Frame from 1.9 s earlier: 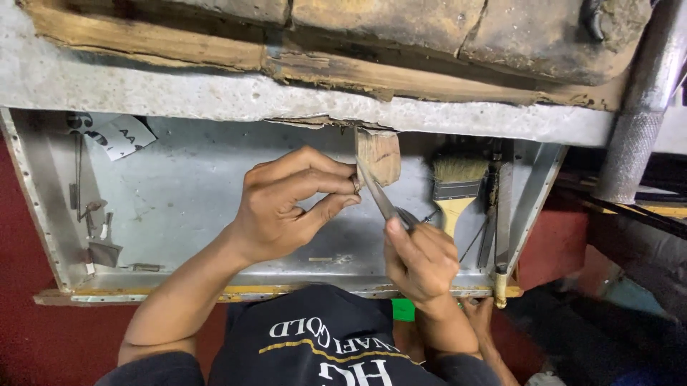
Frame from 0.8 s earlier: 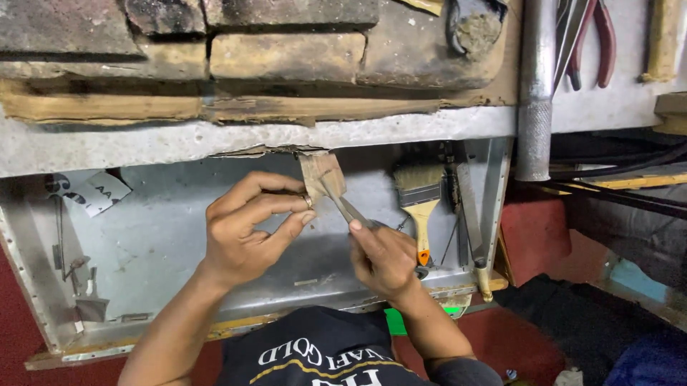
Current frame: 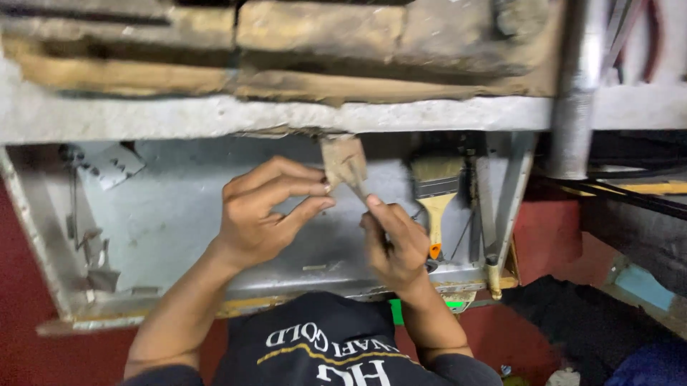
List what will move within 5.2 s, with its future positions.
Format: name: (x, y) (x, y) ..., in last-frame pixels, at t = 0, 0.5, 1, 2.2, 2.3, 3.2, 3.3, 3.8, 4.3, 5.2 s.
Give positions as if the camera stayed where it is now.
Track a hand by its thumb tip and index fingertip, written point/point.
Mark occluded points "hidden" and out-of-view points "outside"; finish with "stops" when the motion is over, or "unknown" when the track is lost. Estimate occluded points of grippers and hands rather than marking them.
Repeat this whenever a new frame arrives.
small gold ring: (327, 189) (325, 187) (327, 185) (346, 230) (344, 233) (334, 195) stops
thin needle file: (360, 188) (350, 213) (357, 196) (379, 222) (375, 224) (358, 202) (357, 203) (353, 208) stops
left hand: (328, 193)/(330, 186) (324, 196)/(325, 191) (327, 193)/(328, 189) (341, 246)/(344, 230) (344, 245)/(345, 228) (330, 206)/(332, 194) (333, 205)/(333, 194) (333, 203)/(331, 197) (332, 200)/(331, 196) (330, 198)/(332, 194)
right hand: (370, 214)/(371, 197) (363, 228)/(353, 220) (366, 219)/(359, 206) (354, 231)/(355, 219) (351, 231)/(352, 221) (361, 224)/(357, 207) (358, 225)/(353, 207) (354, 225)/(352, 209) stops

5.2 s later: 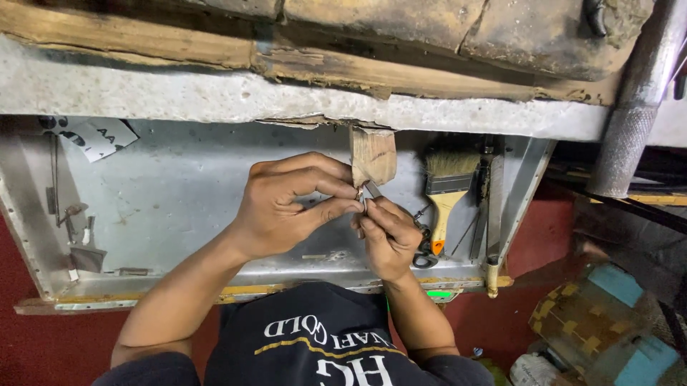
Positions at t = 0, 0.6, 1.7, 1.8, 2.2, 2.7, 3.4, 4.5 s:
small gold ring: (361, 196) (361, 192) (351, 183) (351, 182) (354, 183) (354, 185) (320, 190) (323, 236)
thin needle file: (365, 204) (373, 206) (376, 197) (376, 198) (368, 204) (367, 202) (383, 203) (473, 195)
left hand: (354, 197)/(358, 193) (361, 198)/(360, 192) (346, 184)/(343, 154) (347, 180)/(347, 166) (351, 179)/(351, 169) (351, 184)/(351, 171) (324, 206)/(317, 191) (328, 228)/(317, 238)
right hand: (365, 217)/(365, 205) (372, 219)/(374, 214) (381, 217)/(394, 199) (377, 222)/(381, 210) (367, 226)/(367, 215) (365, 222)/(364, 214) (401, 221)/(402, 215) (438, 222)/(443, 211)

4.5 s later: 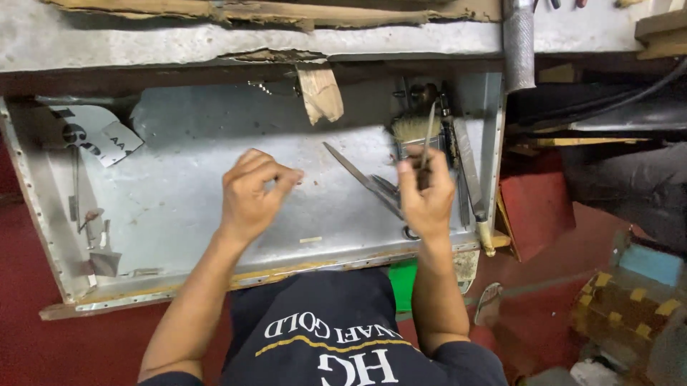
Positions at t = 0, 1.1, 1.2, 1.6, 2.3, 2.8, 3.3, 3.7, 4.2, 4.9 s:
small gold ring: (299, 178) hidden hidden hidden (304, 140) (303, 141) (306, 144) stops
thin needle file: (428, 134) (365, 207) (365, 207) (365, 207) hidden hidden hidden hidden hidden hidden
left hand: (302, 169)/(295, 182) (324, 138)/(336, 130) (320, 137)/(332, 128) (321, 142)/(331, 136) (299, 136)/(304, 128) (298, 137)/(299, 132) (302, 144)/(301, 139) stops
right hand: (404, 164)/(405, 153) (409, 180)/(408, 171) (422, 178)/(420, 172) (397, 181)/(398, 172) (307, 140)/(309, 139) (312, 136)/(312, 135) (315, 143)/(316, 139) (314, 145)/(316, 140) (317, 144)/(318, 141) (319, 143)/(319, 140)

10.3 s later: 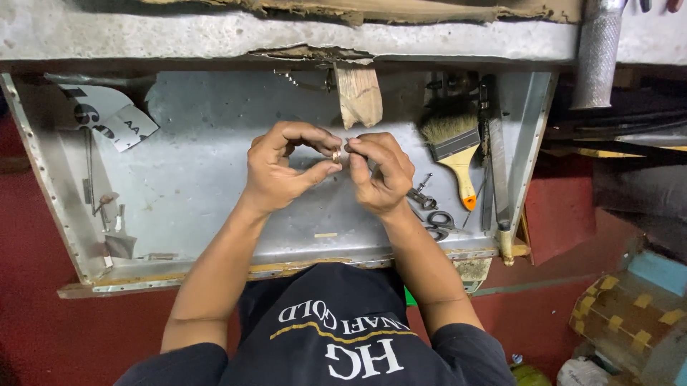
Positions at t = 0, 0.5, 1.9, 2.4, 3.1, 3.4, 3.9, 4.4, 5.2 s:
small gold ring: (336, 157) (341, 158) (340, 157) (332, 146) (340, 122) (341, 119) (343, 128) stops
wide tapered metal file: hidden hidden hidden (376, 157) (376, 157) (375, 150) (401, 153) (365, 148) (356, 127)
left hand: (340, 164)/(325, 134) (341, 166)/(333, 156) (337, 159)/(338, 155) (336, 159)/(328, 146) (340, 133)/(333, 115) (341, 130)/(334, 119) (348, 139)/(344, 126) (348, 135)/(345, 128) (348, 128)/(346, 127)
right hand: (355, 153)/(351, 140) (354, 155)/(349, 141) (352, 156)/(349, 146) (382, 191)/(388, 192) (393, 190)/(399, 189) (386, 175)/(393, 171) (409, 189)/(410, 185) (375, 191)/(377, 177) (373, 179)/(372, 164)

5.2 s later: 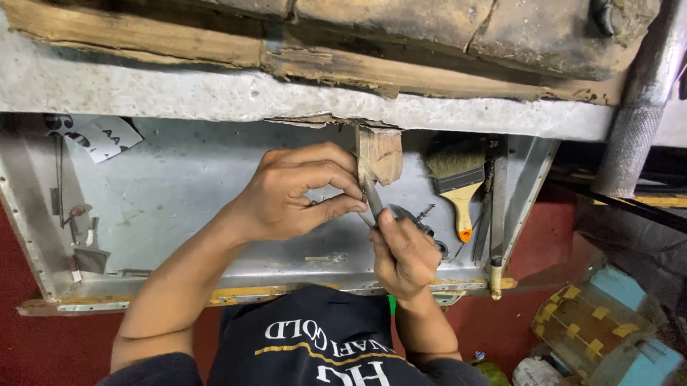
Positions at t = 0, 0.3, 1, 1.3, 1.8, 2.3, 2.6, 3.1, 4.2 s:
wide tapered metal file: (375, 200) (375, 212) (377, 206) (389, 207) (388, 203) (387, 200) (377, 205) (389, 212) (379, 213)

